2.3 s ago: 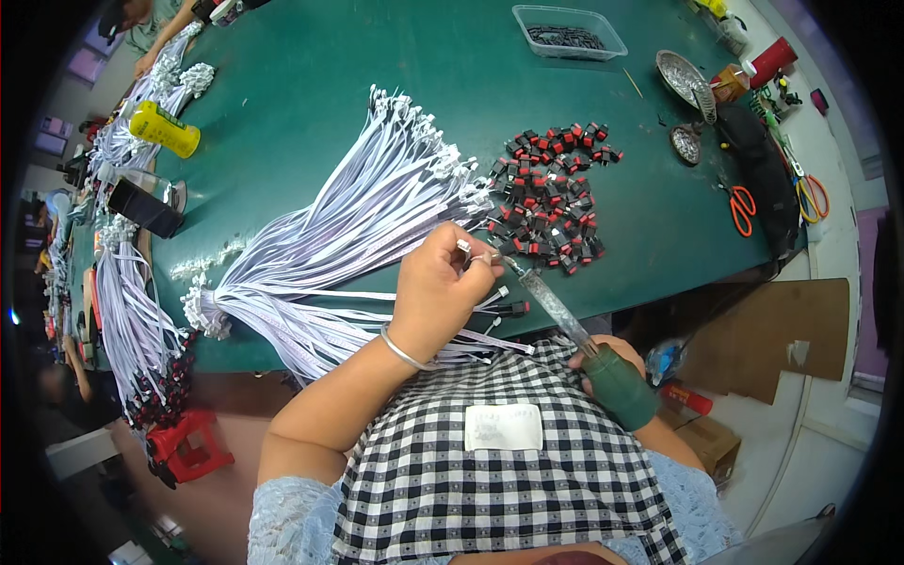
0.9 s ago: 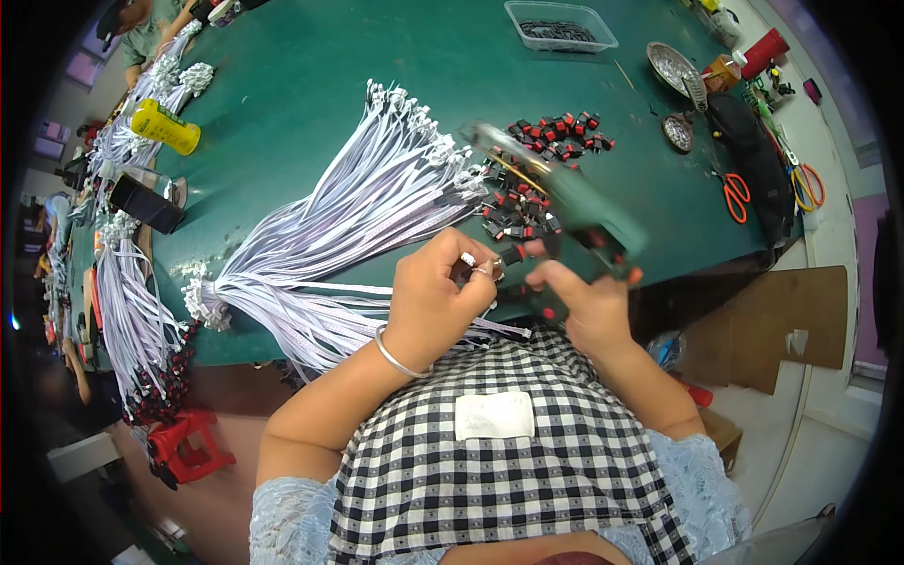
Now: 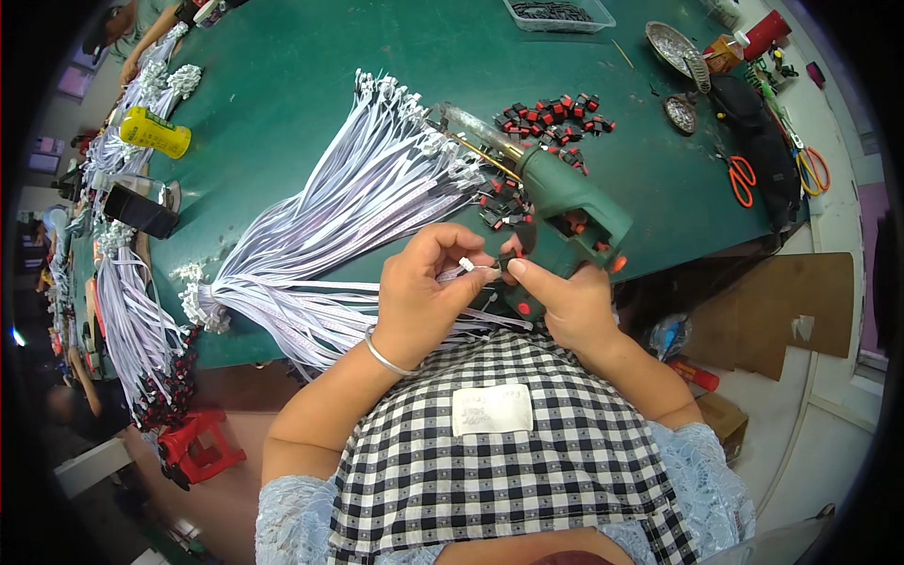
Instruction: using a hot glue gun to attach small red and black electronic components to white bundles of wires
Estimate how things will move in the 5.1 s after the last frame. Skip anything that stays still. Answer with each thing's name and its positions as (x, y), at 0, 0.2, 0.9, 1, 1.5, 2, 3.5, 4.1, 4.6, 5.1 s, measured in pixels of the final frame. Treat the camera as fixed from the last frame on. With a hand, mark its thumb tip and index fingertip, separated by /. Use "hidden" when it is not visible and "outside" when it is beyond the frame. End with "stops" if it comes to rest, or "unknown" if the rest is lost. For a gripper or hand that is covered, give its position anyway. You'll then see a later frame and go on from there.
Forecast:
green soldering gun: (558, 188) (559, 193) (565, 215) (561, 226) (556, 231) (554, 236) (578, 229) (564, 248) (565, 259) (563, 258)
white wire with connector: (466, 264) (480, 279) (495, 282) (475, 268) (485, 268) (482, 265) (483, 278) (472, 282) (476, 294) (483, 299)
red and black switch: (508, 261) (512, 265) (520, 261) (520, 264) (517, 267) (516, 268) (533, 270) (520, 286) (518, 294) (517, 296)
left hand: (491, 271)/(473, 247) (493, 276)/(483, 249) (485, 284)/(481, 272) (480, 278)/(477, 271) (487, 280)/(484, 273) (483, 282)/(485, 272) (487, 289)/(484, 280) (489, 292)/(478, 281) (483, 299)/(480, 290) (478, 310)/(484, 292)
right hand: (519, 263)/(517, 243) (528, 257)/(527, 243) (520, 274)/(522, 240) (521, 277)/(522, 246) (522, 277)/(517, 253) (521, 278)/(518, 245) (540, 282)/(543, 238) (519, 298)/(527, 272) (516, 307)/(526, 278) (517, 305)/(523, 285)

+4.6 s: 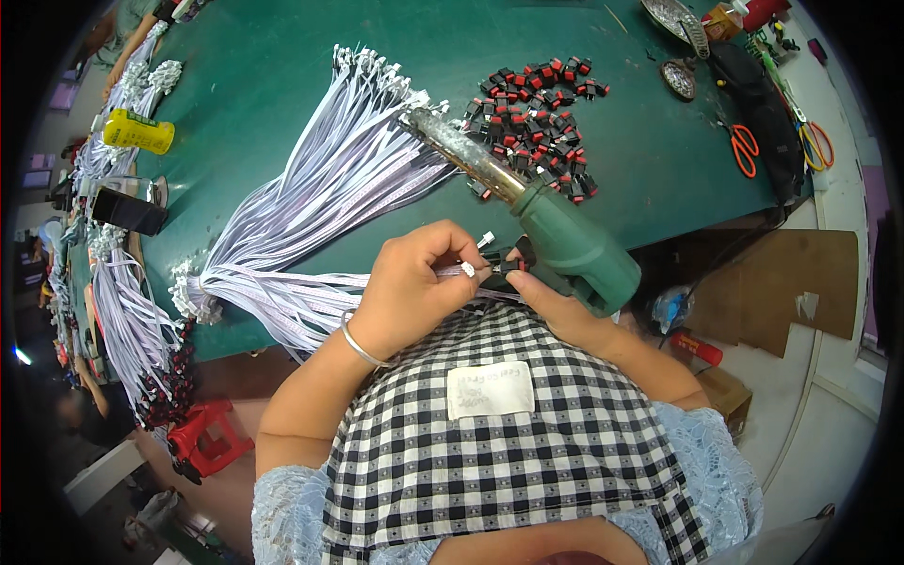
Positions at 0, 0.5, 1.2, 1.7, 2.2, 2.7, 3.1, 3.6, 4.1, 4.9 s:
green soldering gun: (559, 229) (557, 227) (555, 228) (556, 225) (556, 226) (558, 220) (556, 226) (562, 219) (563, 230) (578, 190)
white wire with connector: (466, 268) (473, 274) (466, 262) (460, 264) (473, 263) (476, 260) (476, 265) (483, 267) (490, 278) (495, 296)
left hand: (474, 274)/(470, 264) (469, 285)/(474, 266) (477, 281)/(472, 278) (474, 278)/(469, 275) (482, 277)/(474, 277) (487, 278)/(478, 268) (483, 276)/(475, 274) (482, 281)/(478, 272) (487, 284)/(481, 279) (472, 323)/(481, 298)
right hand: (509, 281)/(519, 250) (510, 279)/(516, 257) (507, 279)/(513, 260) (511, 278)/(513, 259) (511, 278)/(512, 262) (513, 275)/(512, 259) (512, 279)/(512, 255) (512, 275)/(511, 252) (514, 280)/(513, 254) (602, 194)/(601, 174)

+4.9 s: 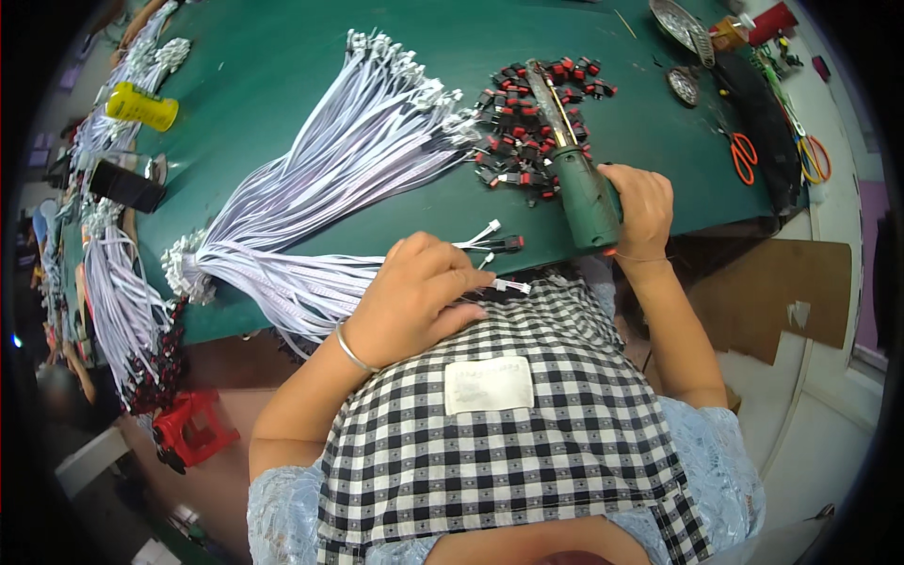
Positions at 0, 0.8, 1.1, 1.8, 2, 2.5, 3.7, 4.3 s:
green soldering gun: (581, 184) (587, 175) (652, 157) (580, 156) (569, 157) (534, 142) (627, 306) (609, 312)
white wire with connector: hidden hidden (472, 181) (444, 235) (440, 231) (442, 229) (427, 202) (429, 205)
red and black switch: hidden hidden hidden (515, 232) (505, 233) (486, 226) (467, 191) (468, 191)
left hand: (473, 311)/(483, 285) (399, 166)/(392, 158) (422, 219)/(447, 188) (449, 257)/(446, 249) (443, 258)/(444, 242) (451, 248)/(442, 246) (453, 208)/(439, 209) (454, 212)/(440, 211)
right hand: (604, 189)/(604, 169) (624, 188)/(620, 162) (647, 185)/(652, 163) (523, 251)/(536, 180) (515, 250)/(528, 185) (501, 207)/(496, 197) (583, 299)/(585, 271) (582, 315)/(577, 307)

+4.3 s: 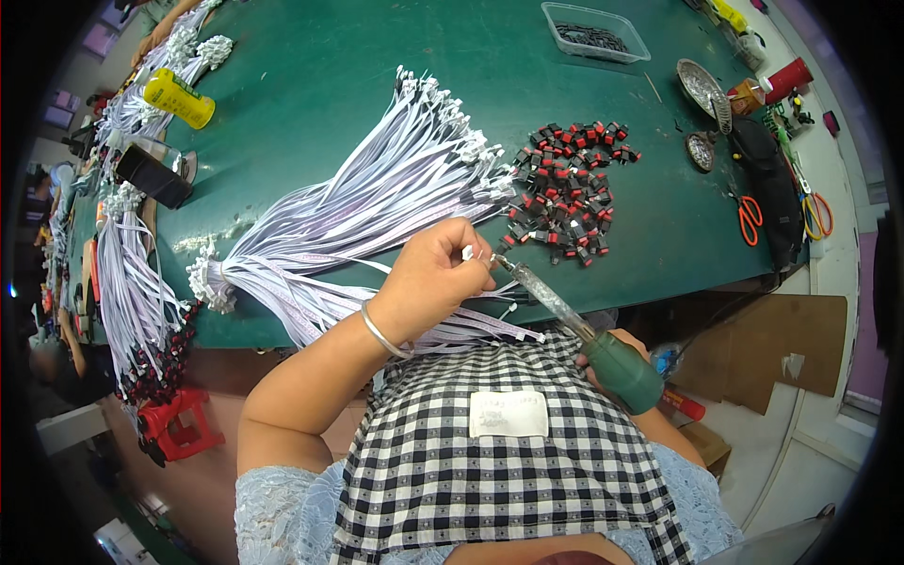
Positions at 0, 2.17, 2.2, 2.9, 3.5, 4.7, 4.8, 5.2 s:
green soldering gun: (614, 363) (571, 214) (571, 216) (560, 279) (570, 286) (664, 323) (629, 267) (566, 245)
white wire with connector: (468, 253) (468, 257) (470, 256) (484, 281) (484, 273) (484, 256) (481, 268) (482, 274)
red and black switch: (506, 244) (516, 265) (517, 265) (510, 290) (509, 272) (509, 262) (508, 274) (514, 284)
left hand: (490, 262)/(478, 259) (483, 279)/(472, 265) (480, 277)/(469, 264) (489, 291)/(481, 293) (495, 278)/(482, 283) (491, 271)/(481, 271) (488, 284)/(476, 281) (489, 290)/(479, 285)
right hand: (589, 365)/(585, 356) (519, 276)/(527, 253) (518, 277)/(527, 253) (516, 300)/(512, 270) (537, 284)/(534, 259) (619, 333)/(609, 289) (580, 303)/(580, 258) (519, 300)/(522, 261)

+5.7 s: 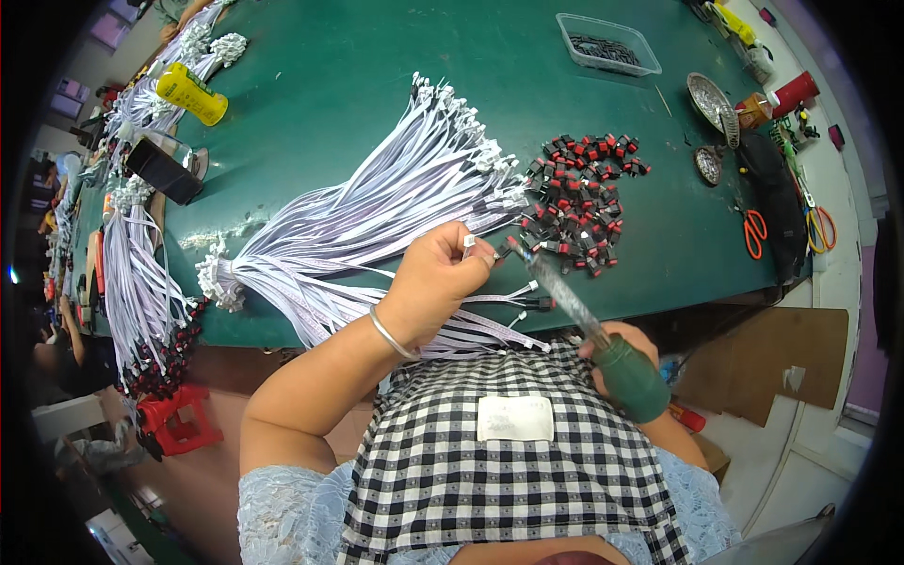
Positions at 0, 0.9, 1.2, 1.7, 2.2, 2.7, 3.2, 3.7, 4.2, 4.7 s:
green soldering gun: (624, 370) (656, 356) (557, 243) (578, 265) (575, 266) (704, 261) (613, 257) (701, 252) (689, 243) (692, 252)
white wire with connector: (469, 242) (478, 249) (490, 281) (500, 283) (500, 283) (483, 319) hidden hidden hidden hidden
red and black switch: (507, 247) (513, 253) (520, 286) (524, 293) (522, 296) (507, 339) hidden hidden hidden hidden
left hand: (489, 257)/(484, 257) (492, 268)/(483, 265) (496, 297)/(486, 290) (492, 301)/(490, 276) (495, 300)/(491, 278) (478, 331)/(476, 314) (498, 341)/(503, 332) (514, 352)/(512, 339) (442, 245)/(439, 237) (449, 221)/(441, 212)
right hand: (588, 355)/(590, 336) (598, 362)/(598, 321) (524, 293)/(535, 246) (522, 305)/(535, 275) (519, 312)/(540, 268) (640, 273)/(649, 258) (620, 260)/(633, 240) (680, 266)/(700, 244) (631, 281)/(652, 239) (634, 285)/(651, 247)

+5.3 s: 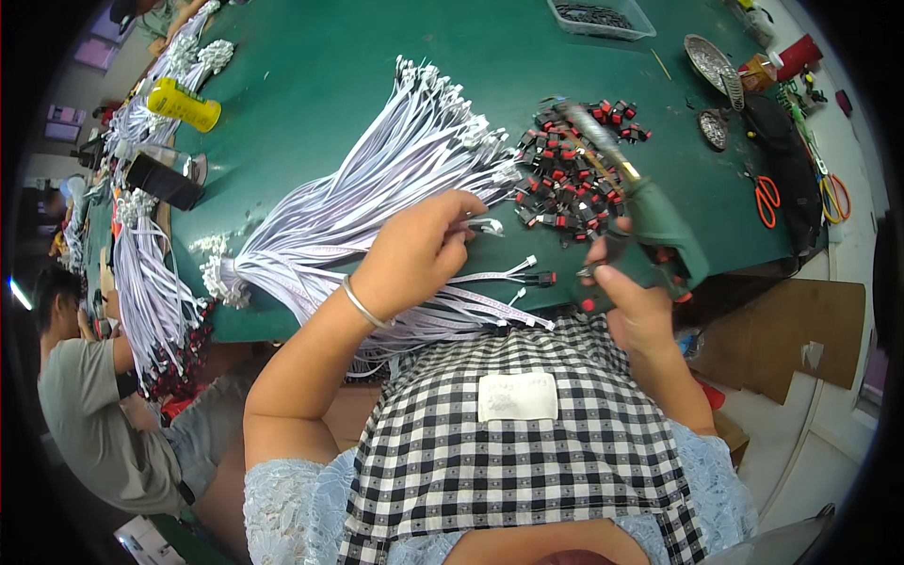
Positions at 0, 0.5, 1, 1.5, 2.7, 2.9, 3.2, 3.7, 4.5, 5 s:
green soldering gun: (658, 219) (600, 209) (608, 261) (591, 255) (562, 207) (562, 206) (558, 206) (648, 330) (624, 345) (558, 184)
white wire with connector: (490, 226) (485, 254) (476, 266) (482, 270) (474, 266) (475, 268) (475, 267) (468, 242) (470, 238) (469, 263)
red and black switch: (593, 270) (535, 260) (528, 275) (516, 287) (517, 268) (515, 269) (511, 267) (505, 232) (505, 225) (511, 253)
left hand: (455, 237)/(475, 212) (474, 265)/(477, 255) (477, 281)/(487, 269) (490, 289)/(482, 274) (485, 281)/(482, 276) (491, 282)/(483, 277) (482, 282)/(482, 278) (486, 252)/(479, 252) (482, 248)/(479, 246) (481, 273)/(476, 271)
right hand: (602, 271)/(617, 220) (538, 276)/(555, 214) (533, 287)/(536, 251) (521, 301)/(514, 272) (518, 270)/(522, 247) (520, 269)/(520, 243) (516, 269)/(517, 246) (600, 322)/(606, 287) (582, 349)/(589, 321) (529, 253)/(529, 219)

